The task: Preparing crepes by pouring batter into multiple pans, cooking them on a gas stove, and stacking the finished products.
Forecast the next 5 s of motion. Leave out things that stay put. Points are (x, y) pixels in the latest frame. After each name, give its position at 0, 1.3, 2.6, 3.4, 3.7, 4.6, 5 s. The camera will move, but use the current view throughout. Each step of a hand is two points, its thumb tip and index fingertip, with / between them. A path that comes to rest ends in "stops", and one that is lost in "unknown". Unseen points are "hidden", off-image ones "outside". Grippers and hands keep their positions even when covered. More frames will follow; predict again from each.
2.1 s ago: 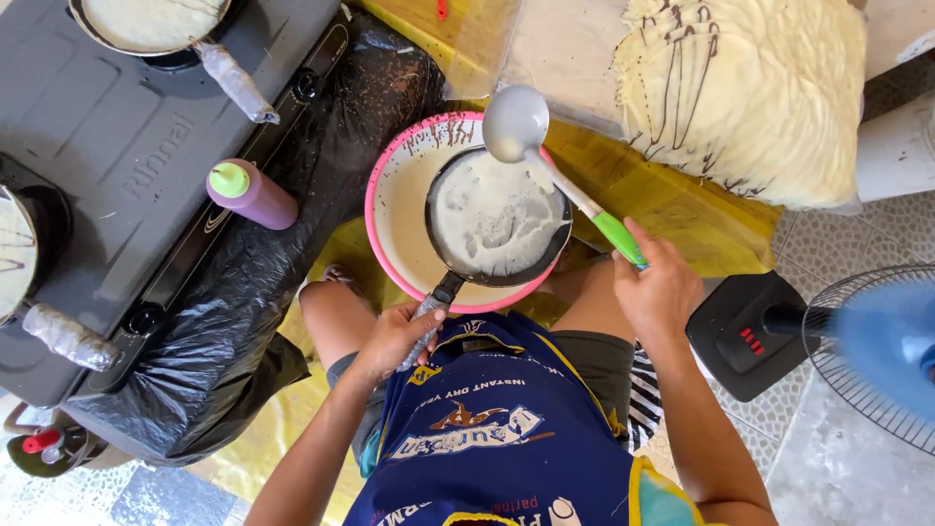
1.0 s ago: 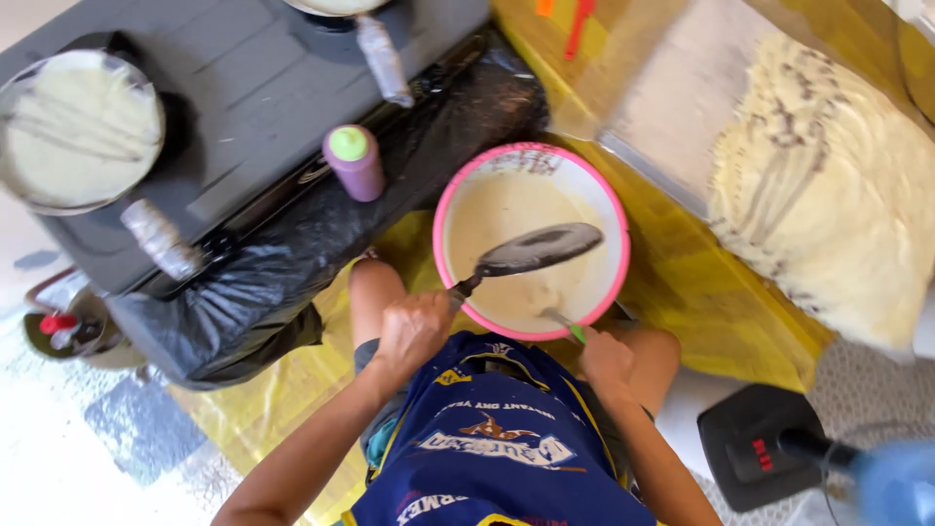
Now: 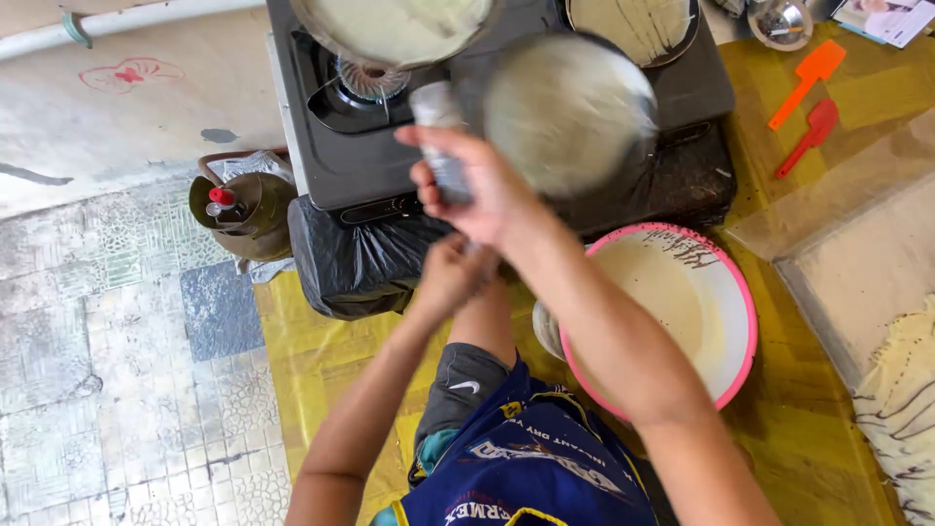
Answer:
black crepe pan with wrapped handle: (567, 117) (382, 94) stops
black crepe pan with wrapped handle: (392, 26) outside (393, 213) (644, 341) (651, 342) (490, 219) (602, 300)
ladle with green handle: hidden (693, 464) (693, 464) (693, 464) (693, 464) (656, 413) (645, 399)
purple squeeze bottle with green cap: (556, 189) (556, 189) (554, 193) (671, 402) (715, 440) (599, 259) (558, 196)
left hand: (489, 249)/(490, 251) (508, 303)/(520, 339) (430, 363)/(423, 369) (581, 409)/(558, 414) (587, 410)/(563, 415) (480, 372)/(475, 372) (559, 383)/(526, 394)
right hand: (427, 135)/(407, 136) outside (528, 217)/(595, 179) (679, 424)/(703, 387) (694, 460)/(720, 424) (580, 294)/(604, 269) (685, 440)/(685, 439)

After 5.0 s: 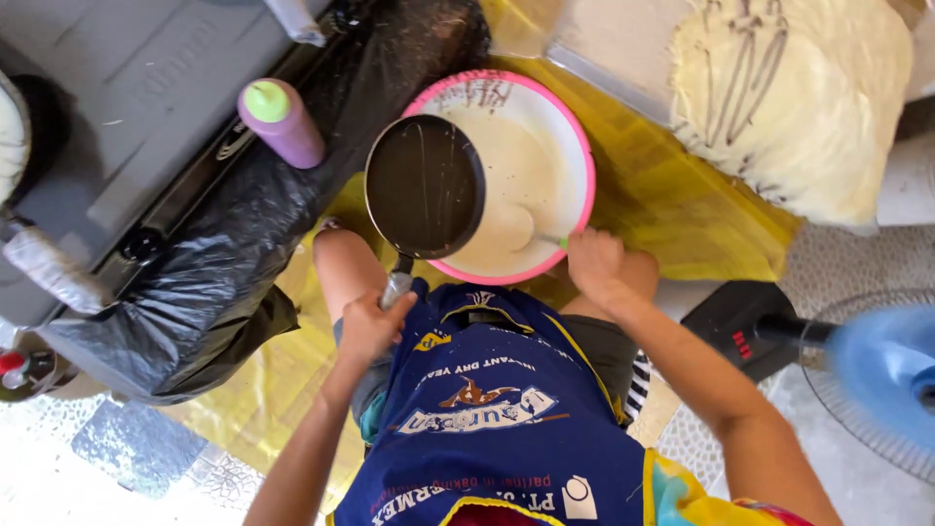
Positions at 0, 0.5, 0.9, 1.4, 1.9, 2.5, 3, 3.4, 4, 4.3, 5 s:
black crepe pan with wrapped handle: (425, 187) (460, 167) (446, 146) (450, 145) (504, 159) (519, 175) (530, 174) (537, 149) (467, 152) (458, 148) (495, 173)
ladle with green handle: (541, 237) (577, 211) (541, 168) (533, 134) (532, 169) (577, 160) (580, 138) (530, 170) (551, 239) (560, 222) (536, 260)
left hand: (417, 296)/(397, 327) (424, 249)/(395, 269) (421, 233)/(412, 255) (445, 265)/(449, 280) (465, 233)/(460, 261) (464, 264)/(449, 283) (495, 292)/(492, 304) (491, 280)/(482, 291) (423, 258)/(387, 274) (416, 257)/(380, 272) (424, 250)/(404, 260)
right hand: (578, 250)/(579, 248) (656, 255)/(643, 227) (632, 226)/(613, 200) (640, 205)/(612, 175) (621, 237)/(605, 205) (629, 243)/(637, 208) (653, 227)/(645, 188) (619, 246)/(622, 210) (595, 279)/(593, 259) (600, 269)/(603, 247) (555, 275)/(555, 259)

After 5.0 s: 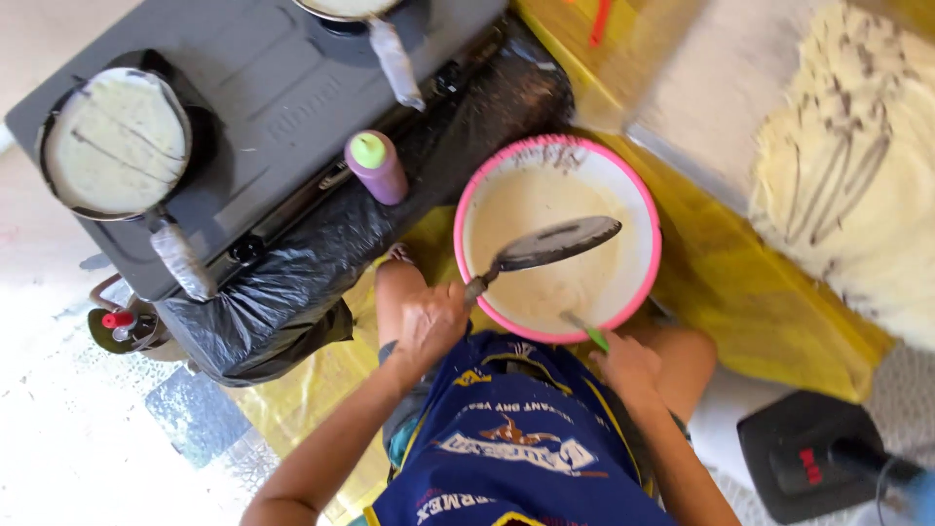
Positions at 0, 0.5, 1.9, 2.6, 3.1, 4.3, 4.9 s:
black crepe pan with wrapped handle: (555, 243) (531, 220) outside stops
black crepe pan with wrapped handle: (351, 9) outside (877, 215) (898, 181) (798, 83) (599, 66) (166, 204)
ladle with green handle: (584, 329) (605, 343) stops
left hand: (475, 301)/(455, 307) (497, 297)/(494, 311) (457, 140)/(509, 175) (522, 240)/(533, 257) (579, 268)/(577, 244) (563, 262)/(558, 258) (313, 374)/(313, 364)
right hand: (601, 349)/(604, 332) (392, 50)/(392, 71) (820, 352)/(889, 324) (930, 317)/outside (734, 212)/(752, 207) (899, 163)/(911, 155) (341, 182)/(381, 128)

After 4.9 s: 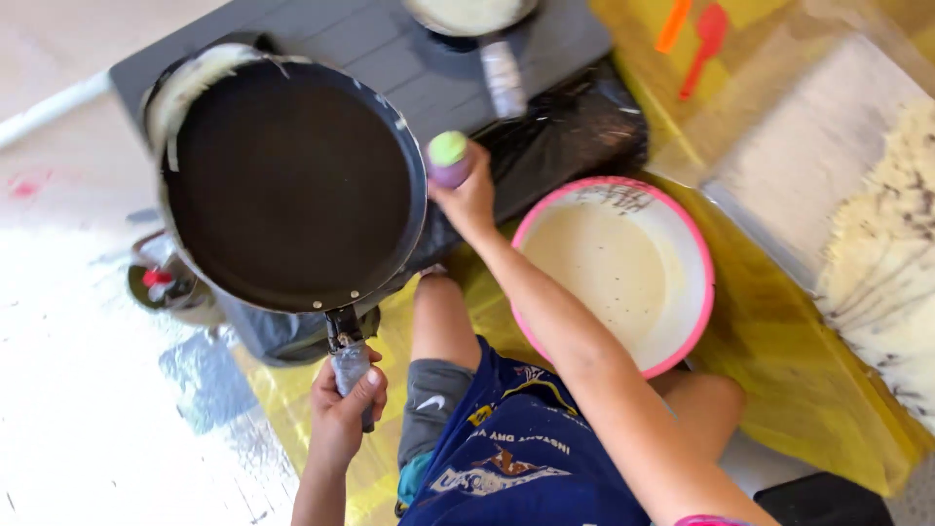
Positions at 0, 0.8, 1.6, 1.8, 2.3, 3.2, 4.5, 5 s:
black crepe pan with wrapped handle: (289, 183) (596, 303) (266, 209) (288, 203) (564, 255) (585, 238) (642, 290) (660, 291)
ladle with green handle: (659, 388) (659, 388) (637, 356) (633, 350) (624, 336) (661, 292) (672, 289) (720, 289)
purple squeeze bottle with green cap: (450, 161) (628, 360) (457, 169) (450, 174) stops
left hand: (378, 370)/(377, 359) (534, 376)/(521, 398) (340, 373)/(351, 383) (360, 385)/(375, 378) (508, 340)/(483, 367) (526, 297)/(515, 322) (572, 339)/(552, 358) (572, 353)/(557, 373)
right hand: (424, 184)/(471, 138) (636, 387)/(652, 340) (441, 200)/(474, 149) (440, 220)/(485, 154) (660, 373)/(666, 372) (737, 391)/(738, 354) (709, 374)/(724, 351) (753, 387)/(772, 365)

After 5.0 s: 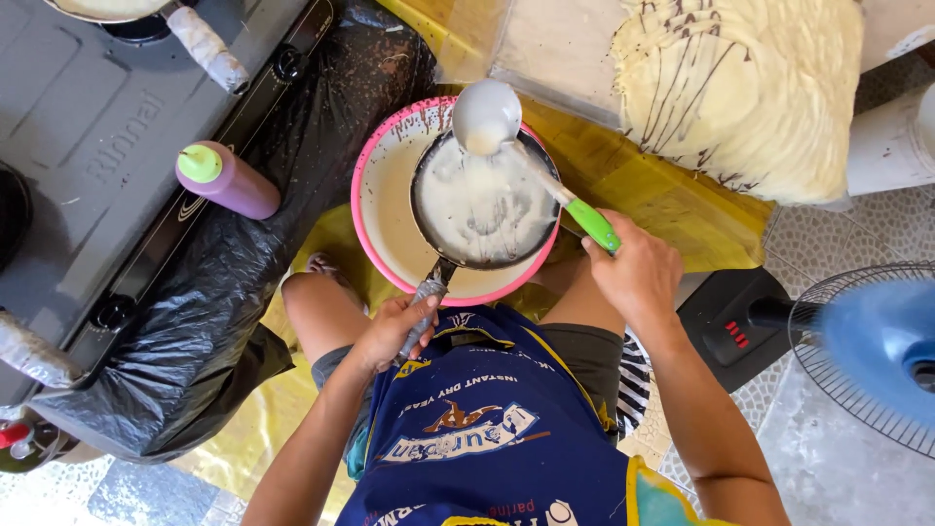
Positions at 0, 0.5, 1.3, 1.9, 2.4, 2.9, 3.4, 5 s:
black crepe pan with wrapped handle: (29, 351) (29, 351) (29, 351) (29, 351) (29, 351) outside outside (767, 74)
black crepe pan with wrapped handle: (485, 197) (427, 197) (434, 202) (438, 197) (427, 207) (415, 211) outside outside
ladle with green handle: (538, 169) (550, 201) (517, 277) (535, 280) stops
left hand: (435, 294)/(434, 318) (393, 289)/(369, 309) (389, 287)/(356, 303) (389, 288)/(360, 307) (389, 291)/(373, 298) (380, 296)/(388, 314) (57, 288)/(103, 297) (102, 346)/(79, 348)
right hand: (590, 244)/(599, 217) (580, 257)/(594, 239) (532, 293)/(535, 280) (511, 170)/(514, 184) (670, 353)/(666, 327) outside/(47, 329) (50, 215)/outside (702, 178)/(743, 156)

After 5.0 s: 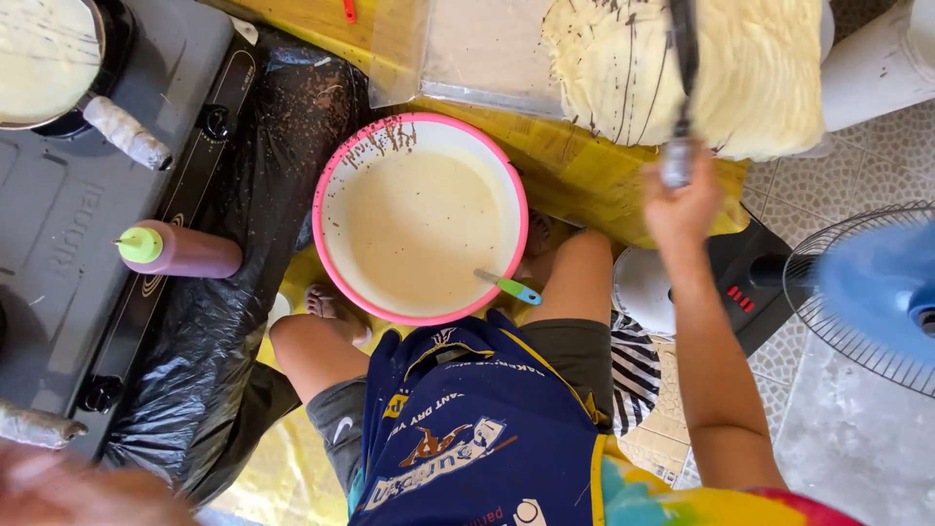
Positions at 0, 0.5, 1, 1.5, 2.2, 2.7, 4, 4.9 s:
black crepe pan with wrapped handle: (684, 51) (76, 280) (109, 372) (412, 264) (272, 248) (86, 338) (391, 214) (394, 177)
ladle with green handle: (508, 286) (508, 286) (508, 286) (508, 286) (508, 286) hidden (437, 232) (407, 236)
purple squeeze bottle with green cap: (183, 251) (181, 249) (179, 246) (411, 231) (360, 193) (178, 253) stops
left hand: (63, 456)/(40, 463) (317, 381)/(307, 383) (240, 478)/(246, 484) (403, 370)/(401, 392) (327, 396)/(329, 406) (233, 465)/(235, 483) (364, 309)/(365, 330) (390, 293)/(406, 311)
right hand: (648, 164)/(684, 136) (282, 352)/(327, 375) (175, 268)/(181, 194) (444, 258)/(444, 208) (362, 210)/(380, 146) (230, 282)/(232, 202) (542, 258)/(511, 238) (529, 264)/(491, 247)

